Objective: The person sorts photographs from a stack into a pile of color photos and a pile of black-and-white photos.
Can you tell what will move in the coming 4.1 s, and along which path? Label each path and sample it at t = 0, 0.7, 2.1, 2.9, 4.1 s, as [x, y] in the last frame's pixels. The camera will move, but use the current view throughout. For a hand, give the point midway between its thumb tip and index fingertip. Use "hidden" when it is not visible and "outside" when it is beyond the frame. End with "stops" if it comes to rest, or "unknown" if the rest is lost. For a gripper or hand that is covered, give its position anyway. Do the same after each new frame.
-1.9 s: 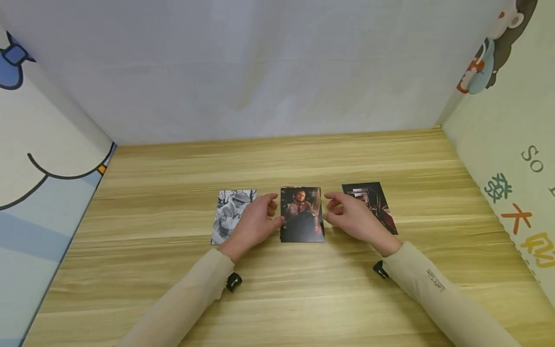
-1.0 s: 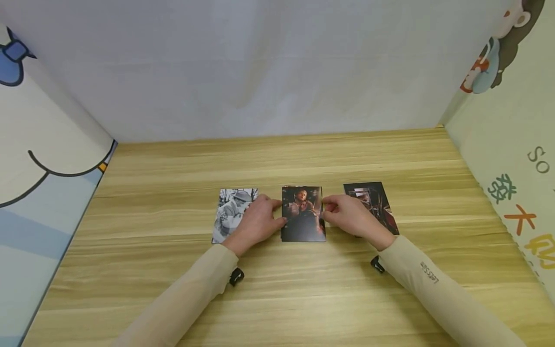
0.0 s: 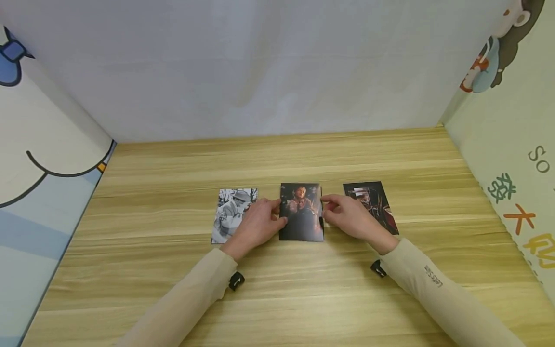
color photo of a man in dark clothing: [301, 212] [300, 206] [321, 211] [333, 209] [348, 208]
left hand: [280, 207] [276, 202] [294, 209] [305, 207] [319, 205]
right hand: [317, 203] [317, 199] [338, 204] [351, 203] [365, 202]

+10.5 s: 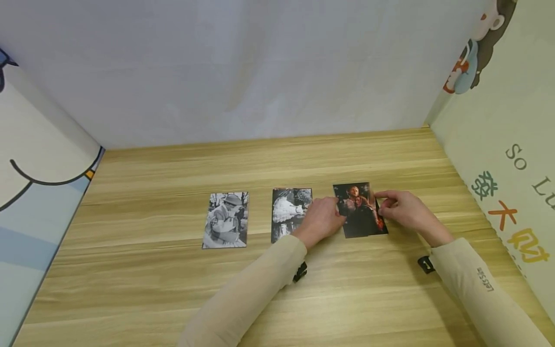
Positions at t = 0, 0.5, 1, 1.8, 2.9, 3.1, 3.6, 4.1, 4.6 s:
left hand: [334, 209] [338, 201] [330, 195] [281, 195] [264, 200] [265, 201] [268, 205] [268, 209] [264, 216]
right hand: [368, 200] [371, 191] [371, 188] [353, 192] [318, 198] [315, 199] [310, 203] [309, 206] [306, 209]

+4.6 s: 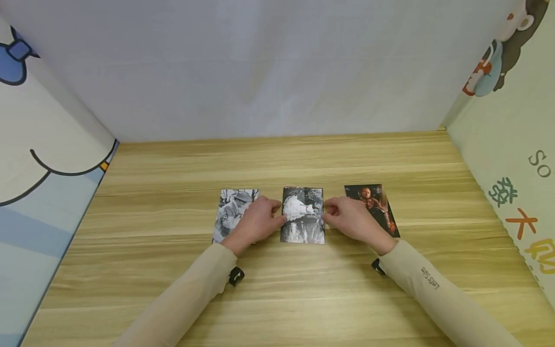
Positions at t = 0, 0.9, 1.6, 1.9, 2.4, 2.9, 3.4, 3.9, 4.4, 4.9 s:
black-and-white photo of a person in a white dress: [303, 215] [302, 213] [301, 212] [298, 212] [295, 212] [288, 213] [281, 212] [272, 211] [261, 212] [251, 212]
left hand: [275, 214] [280, 207] [277, 205] [275, 205] [270, 206] [265, 206] [257, 207] [248, 206] [239, 206] [229, 206]
right hand: [317, 208] [318, 204] [317, 204] [316, 204] [313, 204] [308, 205] [301, 205] [292, 203] [282, 202] [273, 203]

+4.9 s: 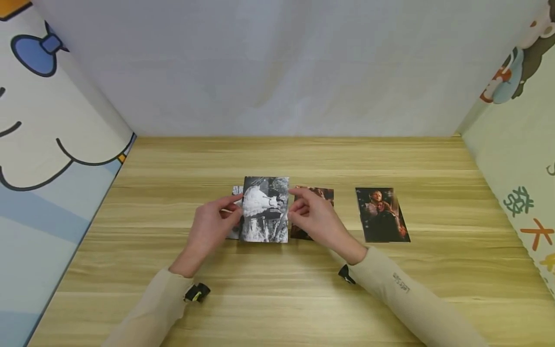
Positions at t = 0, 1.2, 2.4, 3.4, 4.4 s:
black-and-white photo of a person in a white dress: [265, 208] [249, 209] [248, 210] stops
left hand: [241, 202] [228, 200] stops
right hand: [284, 201] [268, 200] stops

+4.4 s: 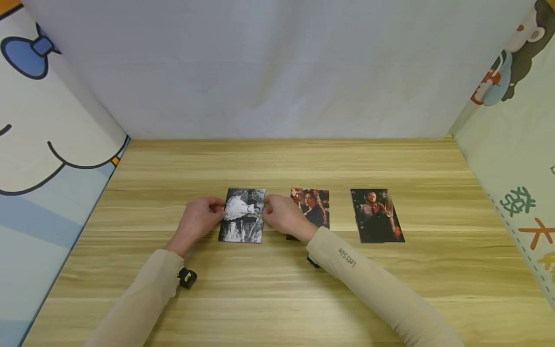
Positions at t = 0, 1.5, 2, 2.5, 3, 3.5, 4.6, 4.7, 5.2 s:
left hand: [225, 207] [236, 199] [255, 203] [277, 206] [285, 210] [286, 210] [290, 215] stops
right hand: [261, 205] [290, 197] [310, 199] [323, 202] [326, 208] [328, 217] [320, 205] stops

